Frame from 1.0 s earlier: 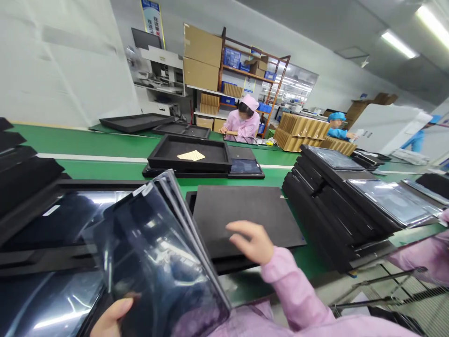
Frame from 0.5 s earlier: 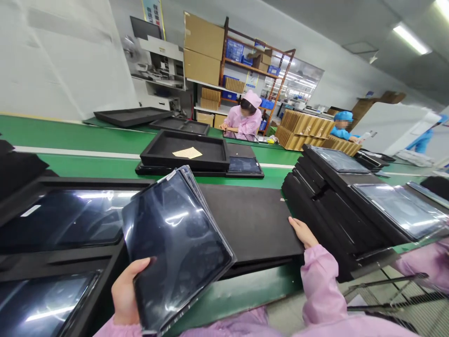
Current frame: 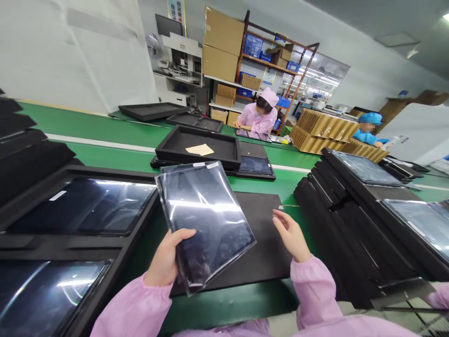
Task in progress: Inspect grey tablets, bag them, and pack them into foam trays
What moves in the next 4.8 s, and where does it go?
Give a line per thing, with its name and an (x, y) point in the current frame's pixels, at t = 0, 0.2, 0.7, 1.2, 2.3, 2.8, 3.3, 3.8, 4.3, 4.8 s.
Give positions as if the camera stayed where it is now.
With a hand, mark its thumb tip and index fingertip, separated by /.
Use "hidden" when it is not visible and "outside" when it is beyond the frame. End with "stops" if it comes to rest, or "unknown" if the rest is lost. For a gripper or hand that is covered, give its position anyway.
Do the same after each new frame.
stack of grey tablets in clear bags: (206, 223) (225, 211) (241, 214) (244, 208) (246, 207) (244, 193) (247, 199) (251, 203) (254, 206) (253, 210)
left hand: (195, 230)/(191, 233) (215, 221)/(209, 215) (229, 206)/(217, 204) (230, 164)/(233, 176) (244, 167)/(239, 182) (240, 160)/(236, 176) (242, 162)/(238, 177) (248, 165)/(241, 179) (251, 167)/(246, 182) (251, 169)/(247, 184)
right hand: (270, 216)/(270, 212) (245, 206)/(242, 204) (248, 218)/(249, 219) (225, 235)/(236, 201) (253, 230)/(249, 196) (256, 208)/(246, 191) (259, 218)/(249, 199) (267, 224)/(256, 205) (263, 234)/(257, 207) (262, 236)/(254, 212)

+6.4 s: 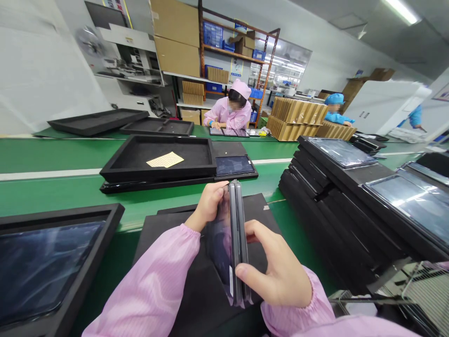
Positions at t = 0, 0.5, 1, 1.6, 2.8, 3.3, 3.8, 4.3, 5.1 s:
stack of grey tablets in clear bags: (233, 242) (227, 221) (227, 220) (233, 227) (233, 236) (238, 236) (236, 236) (206, 218) (207, 224)
left hand: (224, 187)/(223, 200) (217, 177)/(215, 192) (217, 174)/(215, 191) (224, 181)/(220, 195) (226, 184)/(220, 198) (228, 181)/(229, 193) (204, 173)/(209, 187) (179, 159)/(191, 168) (187, 160)/(198, 168)
right hand: (236, 265)/(234, 246) (241, 229)/(230, 225) (241, 228)/(229, 225) (243, 233)/(238, 227) (243, 253)/(240, 234) (234, 252)/(237, 218) (238, 264)/(238, 226) (216, 290)/(213, 254) (228, 257)/(218, 267)

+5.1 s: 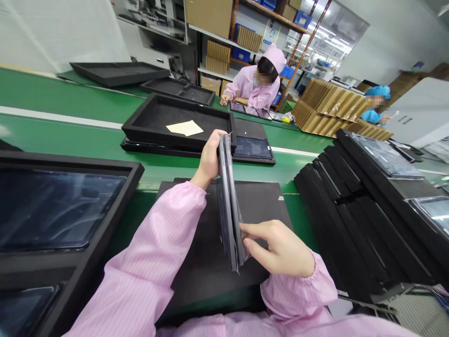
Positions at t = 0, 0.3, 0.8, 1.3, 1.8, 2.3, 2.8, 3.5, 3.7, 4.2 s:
stack of grey tablets in clear bags: (229, 203) (230, 205) (233, 210) (233, 208) (234, 208) (238, 219) (241, 217) (245, 211) (248, 221) (258, 243)
left hand: (217, 131)/(225, 142) (220, 132)/(228, 142) (225, 135)/(233, 145) (223, 134)/(231, 145) (224, 135)/(233, 146) (236, 141)/(243, 152) (241, 141)/(247, 150) (245, 141)/(248, 146) (253, 147)/(256, 151) (288, 213)/(283, 175)
right hand: (247, 241)/(235, 246) (242, 250)/(232, 232) (244, 243)/(231, 216) (247, 240)/(230, 214) (244, 244)/(232, 213) (238, 261)/(238, 200) (243, 252)/(240, 197) (256, 224)/(241, 194) (255, 222)/(246, 190) (266, 214)/(260, 180)

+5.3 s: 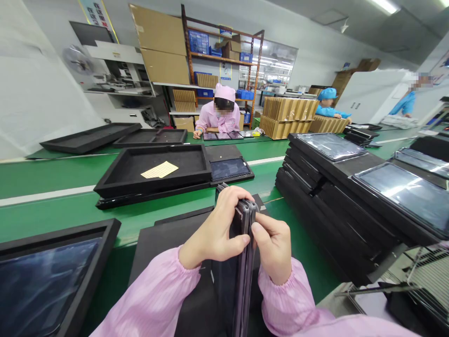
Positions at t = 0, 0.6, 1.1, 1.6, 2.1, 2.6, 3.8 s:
stack of grey tablets in clear bags: (234, 266) (235, 265) (230, 256) (212, 220) (206, 232) (209, 235) (209, 225)
left hand: (255, 233)/(251, 206) (252, 229)/(251, 208) (218, 192)/(226, 182) (161, 170)/(188, 182) (184, 187)/(199, 185) (192, 190)/(205, 189) (187, 181)/(203, 183)
right hand: (251, 224)/(235, 224) (251, 223)/(249, 244) (226, 242)/(226, 204) (223, 256)/(212, 221) (219, 271)/(210, 235) (228, 248)/(213, 243) (219, 278)/(210, 227)

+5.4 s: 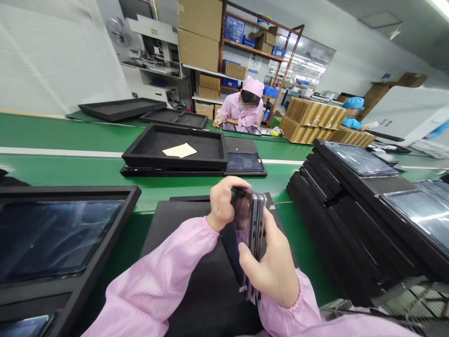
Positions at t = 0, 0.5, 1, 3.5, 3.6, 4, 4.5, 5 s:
stack of grey tablets in clear bags: (247, 239) (240, 231) (210, 219) (214, 219) (215, 220) (219, 231) (220, 239) (225, 245)
right hand: (244, 242)/(248, 201) (247, 256)/(244, 208) (220, 288)/(215, 226) (228, 253)/(212, 230) (226, 257)/(212, 232) (221, 256)/(217, 214) (233, 261)/(221, 219) (219, 252)/(222, 215)

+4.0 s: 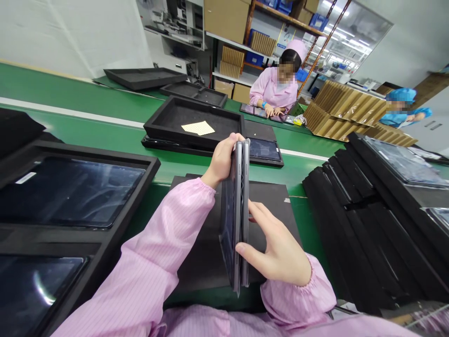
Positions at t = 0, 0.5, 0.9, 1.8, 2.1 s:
stack of grey tablets in clear bags: (237, 215) (239, 223) (244, 231) (251, 212) (237, 181)
left hand: (235, 121)/(242, 152) (246, 135)/(245, 157) (250, 146)/(251, 165) (238, 135)/(242, 140) unknown
right hand: (237, 240)/(236, 198) (249, 248)/(240, 203) (237, 237)/(242, 200) (260, 216)/(263, 191) (243, 219)/(243, 188)

